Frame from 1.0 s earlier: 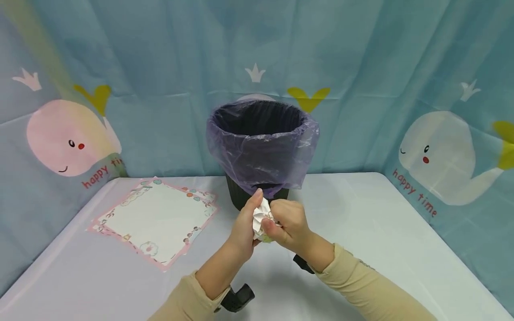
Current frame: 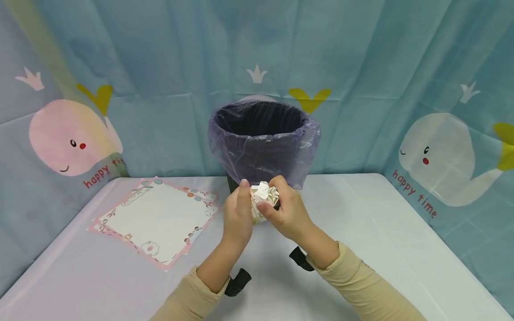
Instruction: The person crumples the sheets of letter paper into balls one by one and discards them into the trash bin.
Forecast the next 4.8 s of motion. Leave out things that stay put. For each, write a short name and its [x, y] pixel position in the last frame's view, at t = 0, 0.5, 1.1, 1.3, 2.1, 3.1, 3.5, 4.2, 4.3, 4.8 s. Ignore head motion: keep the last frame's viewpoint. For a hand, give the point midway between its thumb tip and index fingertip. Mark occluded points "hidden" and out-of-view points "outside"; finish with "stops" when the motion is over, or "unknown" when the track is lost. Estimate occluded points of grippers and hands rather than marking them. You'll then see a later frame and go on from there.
white letter paper with green-patterned border: [263, 200] [271, 204] [271, 197] [272, 199] [282, 198] [295, 179] [309, 132] [304, 101] [304, 100] hidden
left hand: [248, 191] [254, 199] [252, 189] [252, 190] [222, 142] [212, 121] stops
right hand: [259, 199] [261, 203] [261, 189] [265, 192] [282, 189] [291, 172] [306, 118] [302, 86] [301, 85] unknown

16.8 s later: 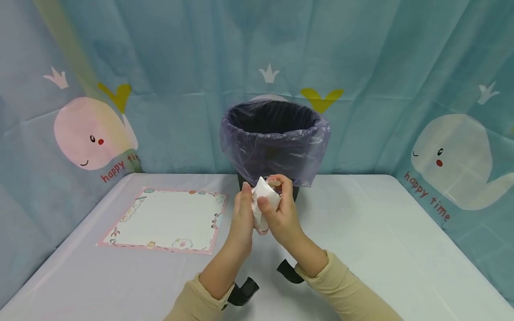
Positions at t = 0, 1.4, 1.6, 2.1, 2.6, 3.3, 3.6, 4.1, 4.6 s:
pink-bordered letter paper with flower print: [263, 202] [262, 195] [265, 197] [265, 199] [265, 199] [266, 201] [270, 203] [267, 197] [276, 202]
left hand: [248, 189] [245, 183] [246, 190] [251, 190] [256, 183] [249, 194] [259, 192] [256, 189] [265, 195]
right hand: [260, 189] [256, 193] [260, 190] [264, 189] [264, 201] [265, 199] [271, 197] [259, 198] [264, 201]

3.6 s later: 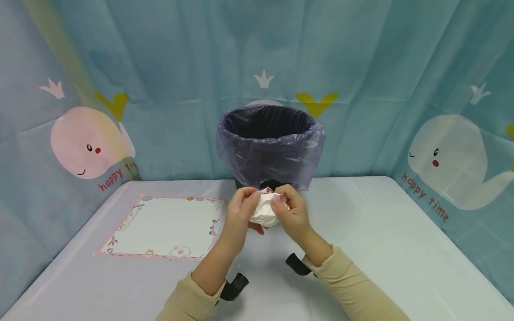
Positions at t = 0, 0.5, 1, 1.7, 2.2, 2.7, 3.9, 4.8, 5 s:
pink-bordered letter paper with flower print: [267, 208] [263, 202] [272, 207] [273, 194] [266, 195] [271, 196] [265, 226] [277, 224] [271, 219]
left hand: [256, 197] [252, 194] [261, 200] [263, 196] [258, 192] [258, 197] [252, 238] [261, 225] [260, 231]
right hand: [267, 201] [254, 203] [259, 206] [271, 177] [260, 192] [267, 196] [261, 226] [274, 219] [270, 220]

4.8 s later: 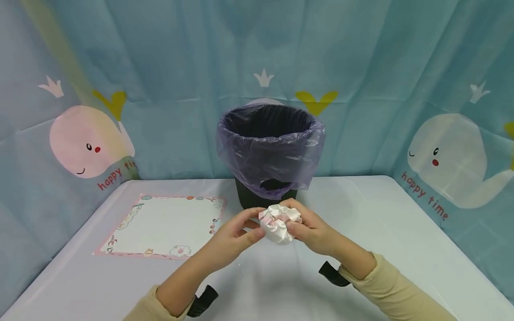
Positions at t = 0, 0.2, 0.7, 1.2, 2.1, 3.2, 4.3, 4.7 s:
pink-bordered letter paper with flower print: [278, 223] [272, 218] [270, 227] [272, 229] [273, 220] [292, 211] [314, 105] [302, 98]
left hand: [262, 224] [261, 230] [259, 237] [260, 241] [259, 230] [218, 120] stops
right hand: [275, 218] [271, 219] [267, 230] [272, 228] [271, 222] [290, 209] [311, 103] [297, 94]

